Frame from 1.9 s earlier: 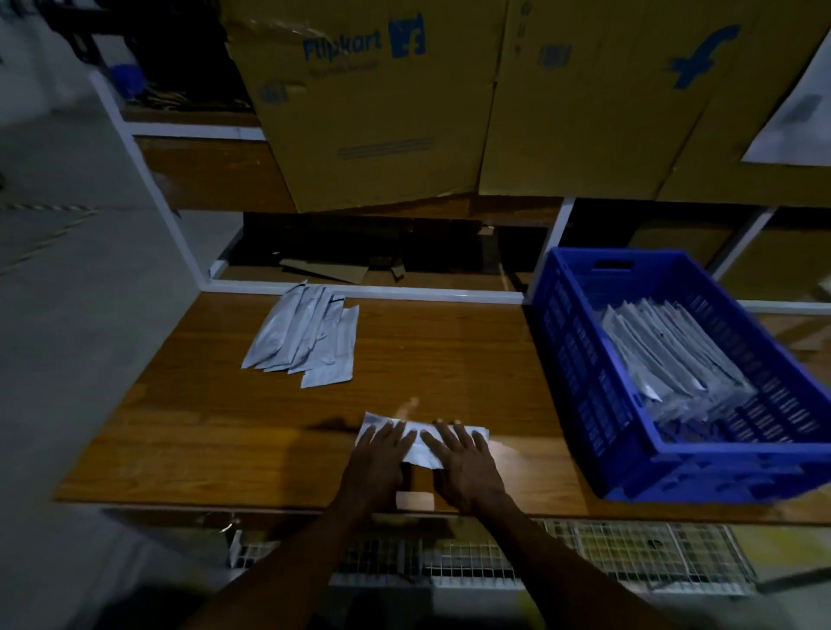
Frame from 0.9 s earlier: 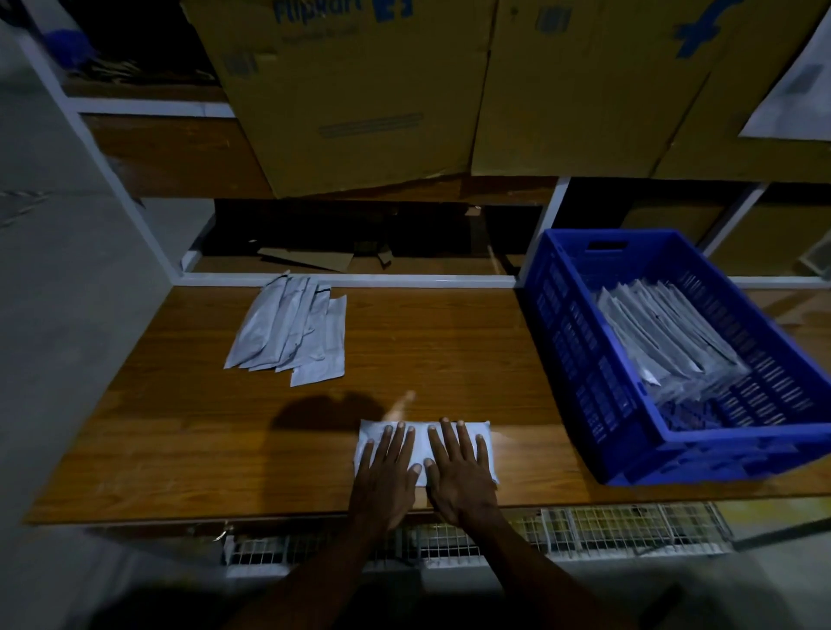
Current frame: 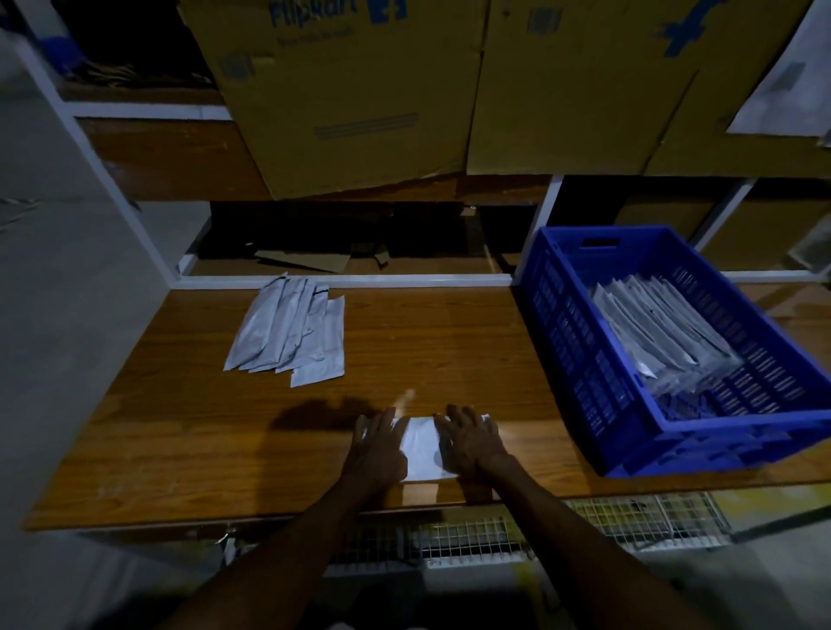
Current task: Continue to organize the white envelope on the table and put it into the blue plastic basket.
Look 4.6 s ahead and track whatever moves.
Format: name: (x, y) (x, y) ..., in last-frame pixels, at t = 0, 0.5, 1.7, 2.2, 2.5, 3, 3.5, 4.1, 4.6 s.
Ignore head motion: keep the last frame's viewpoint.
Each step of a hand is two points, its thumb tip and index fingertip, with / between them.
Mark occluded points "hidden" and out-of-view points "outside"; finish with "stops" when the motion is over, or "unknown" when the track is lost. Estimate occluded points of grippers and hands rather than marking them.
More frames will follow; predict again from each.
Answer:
white plastic envelope: (423, 447) (426, 421) (430, 455) (429, 454) (428, 455) (430, 457) (428, 478) (460, 425) (561, 308)
left hand: (400, 454)/(405, 414) (403, 416)/(411, 401) (422, 472)/(416, 438) (423, 472)/(417, 437) (423, 471)/(416, 438) (435, 492)/(418, 439) (413, 541)/(416, 469) (426, 451)/(447, 407) (507, 318)/(542, 276)
right hand: (442, 445)/(439, 410) (447, 435)/(451, 409) (441, 463)/(447, 429) (440, 464)/(446, 431) (440, 464)/(446, 430) (431, 485)/(444, 432) (464, 507)/(443, 452) (484, 462)/(480, 408) (588, 351)/(577, 298)

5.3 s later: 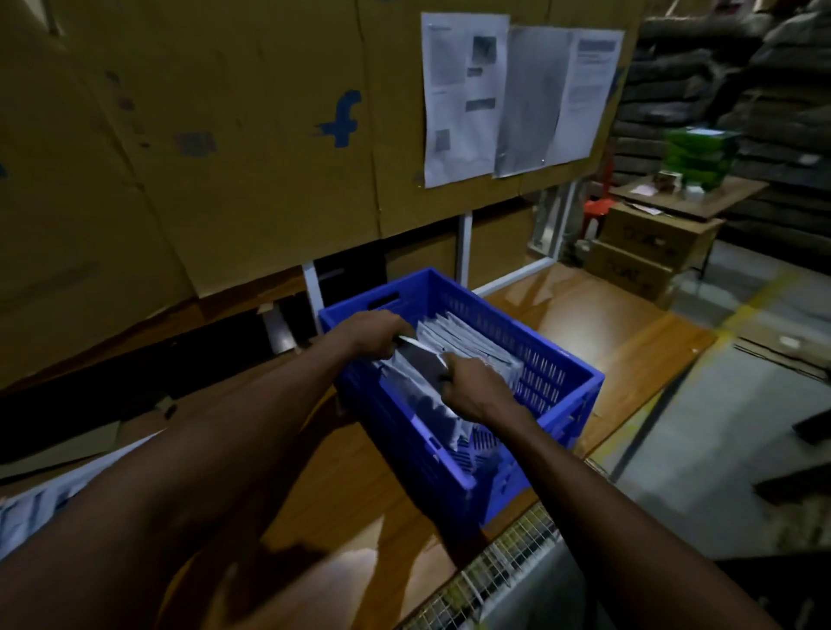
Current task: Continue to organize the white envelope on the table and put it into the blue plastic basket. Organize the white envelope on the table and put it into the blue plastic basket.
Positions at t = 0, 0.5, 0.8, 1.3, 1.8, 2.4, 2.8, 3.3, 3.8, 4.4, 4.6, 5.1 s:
white plastic envelope: (418, 362) (408, 381) (403, 383) (412, 383) (411, 384) (411, 386) (408, 381) hidden hidden hidden hidden hidden
white plastic envelope: (103, 558) (103, 558) (103, 558) (103, 558) (103, 558) (103, 558) (103, 558) (103, 558) (103, 558) (103, 558) (103, 558) (132, 538)
left hand: (389, 346)/(412, 344) (385, 378)/(393, 368) (380, 379)/(386, 369) (397, 374)/(403, 360) (393, 365)/(389, 358) (390, 379)/(386, 348) (407, 320)/(394, 311) (346, 397)/(325, 367) (201, 617)/(157, 597) (86, 613)/(77, 592) unknown
right hand: (447, 383)/(448, 375) (419, 402)/(427, 399) (423, 405)/(428, 397) (434, 392)/(436, 391) (431, 392)/(436, 385) (434, 402)/(446, 389) (419, 364)/(436, 352) (382, 408)/(392, 371) (236, 614)/(229, 564) (112, 611)/(117, 584) (115, 584)/(114, 558) (133, 572)/(90, 555)

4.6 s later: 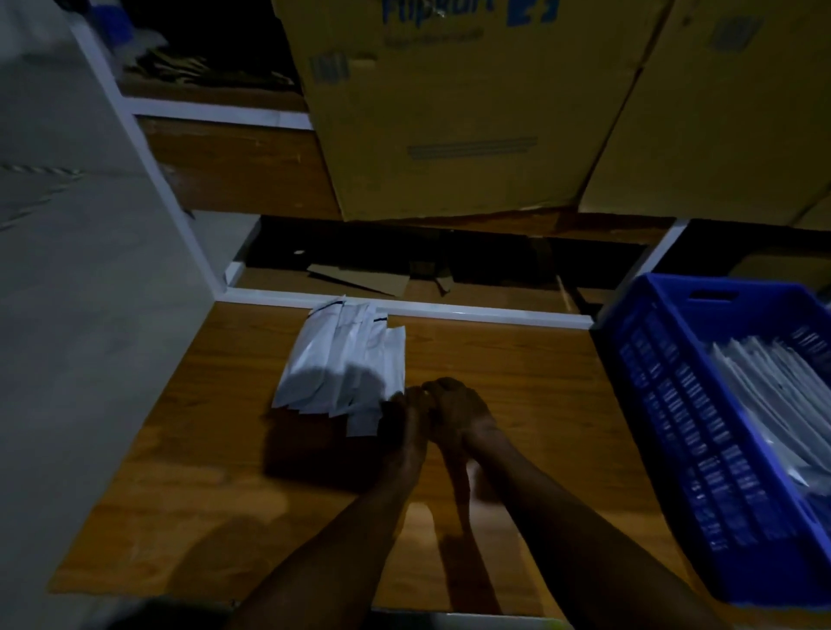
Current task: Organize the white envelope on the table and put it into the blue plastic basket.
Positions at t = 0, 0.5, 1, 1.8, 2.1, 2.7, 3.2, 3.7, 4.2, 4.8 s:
white plastic envelope: (386, 378) (403, 376) (452, 422) (475, 514) (479, 520) (477, 517) (477, 516) (475, 513) (476, 521) (489, 503)
right hand: (422, 414)/(421, 393) (417, 408)/(396, 376) (461, 437)/(448, 407) (503, 572)/(497, 514) (503, 559)/(502, 508) (499, 556)/(500, 507) (494, 549)/(499, 503) (503, 545)/(495, 501) (511, 546)/(500, 494) (524, 560)/(511, 501)

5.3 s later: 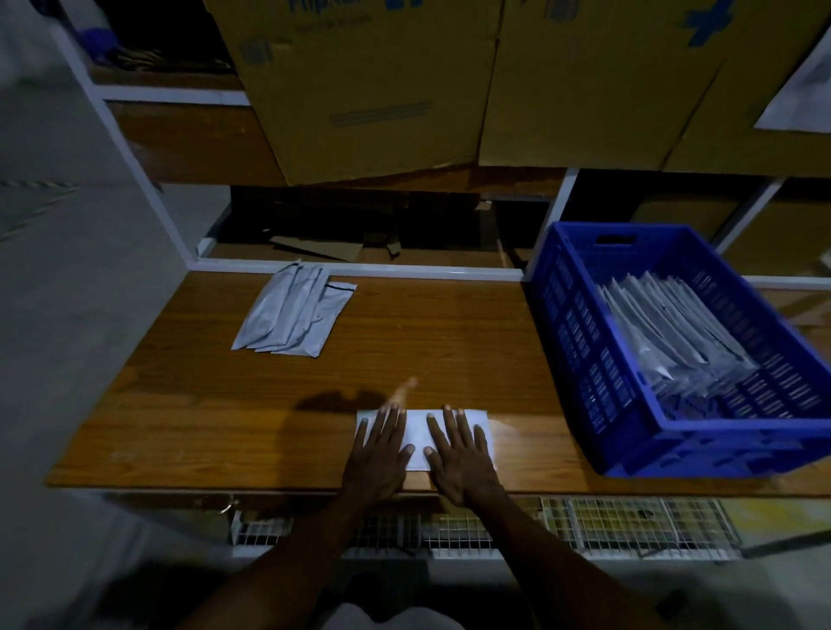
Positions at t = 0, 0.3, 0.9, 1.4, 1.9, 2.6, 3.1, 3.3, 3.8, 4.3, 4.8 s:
white plastic envelope: (422, 439) (421, 440) (421, 440) (422, 440) (422, 440) (418, 420) (435, 381) (465, 357) (633, 308) (670, 308) (611, 331)
left hand: (408, 440)/(395, 412) (408, 440)/(398, 415) (409, 445)/(399, 415) (410, 446)/(399, 414) (404, 445)/(401, 409) (400, 421)/(405, 395) (410, 381)/(423, 358) (447, 367)/(458, 336) (604, 298)/(622, 293) (648, 286)/(668, 283) (595, 313)/(605, 312)
right hand: (428, 447)/(433, 414) (430, 446)/(433, 413) (428, 445)/(434, 413) (428, 447)/(433, 414) (438, 446)/(435, 412) (434, 431)/(432, 401) (454, 400)/(447, 360) (485, 381)/(481, 341) (667, 341)/(656, 317) (690, 326)/(689, 326) (618, 354)/(627, 356)

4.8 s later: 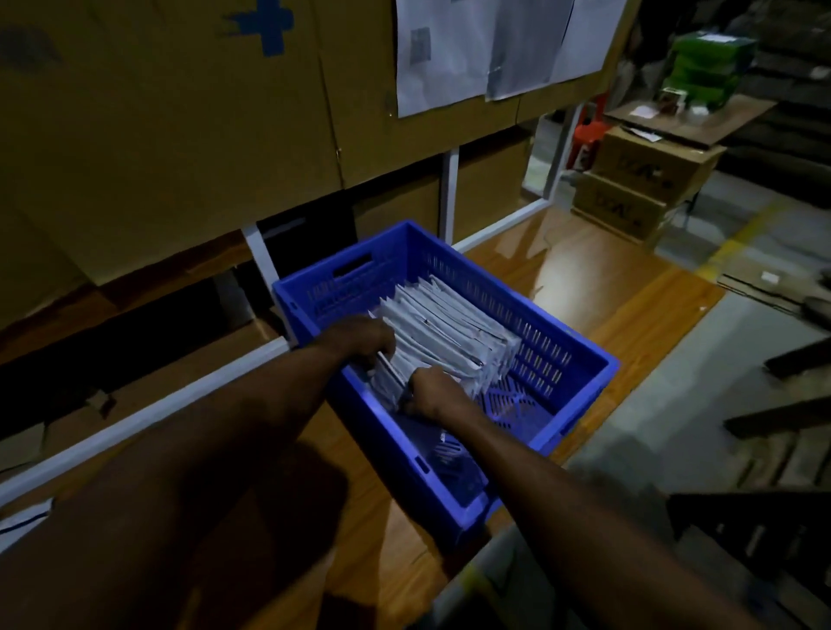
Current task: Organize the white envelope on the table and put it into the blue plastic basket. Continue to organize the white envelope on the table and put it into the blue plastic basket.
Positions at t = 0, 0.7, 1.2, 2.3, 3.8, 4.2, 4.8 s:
white plastic envelope: (391, 378) (392, 385) (393, 386) (398, 407) hidden hidden hidden
white envelope with black stripe: outside outside outside outside outside outside (55, 599)
left hand: (366, 367)/(376, 357) (366, 372)/(379, 355) (366, 376)/(371, 350) (375, 329)/(355, 295) outside unknown
right hand: (403, 411)/(414, 403) (421, 382)/(415, 380) (422, 383)/(423, 374) (402, 355)/(421, 322) outside unknown

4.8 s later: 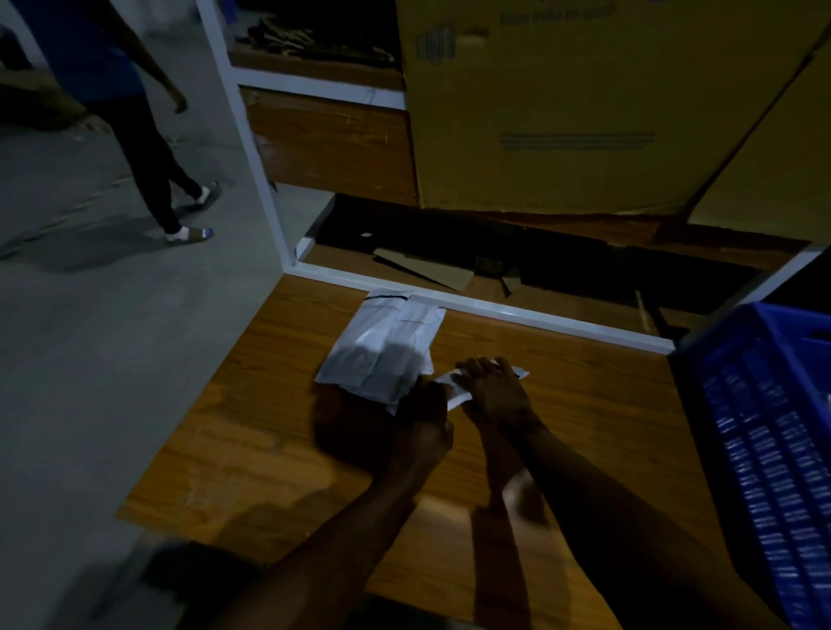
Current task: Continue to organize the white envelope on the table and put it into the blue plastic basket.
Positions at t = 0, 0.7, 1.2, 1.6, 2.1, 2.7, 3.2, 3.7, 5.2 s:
white envelope with black stripe: (454, 388) (528, 513) (537, 563) (537, 564) (534, 562) (528, 556) (527, 561) (541, 542) (534, 567)
left hand: (446, 439)/(444, 397) (485, 548)/(510, 497) (524, 606)/(517, 527) (521, 579)/(510, 521) (520, 579)/(508, 519) (505, 558)/(514, 505) (509, 568)/(522, 515) (502, 564)/(524, 539) (520, 573)/(506, 520)
right hand: (461, 402)/(453, 378) (538, 556)/(540, 493) (539, 591)/(551, 535) (548, 593)/(553, 536) (544, 585)/(552, 533) (553, 576)/(554, 521) (554, 571)/(547, 523) (559, 583)/(567, 541) (546, 585)/(556, 536)

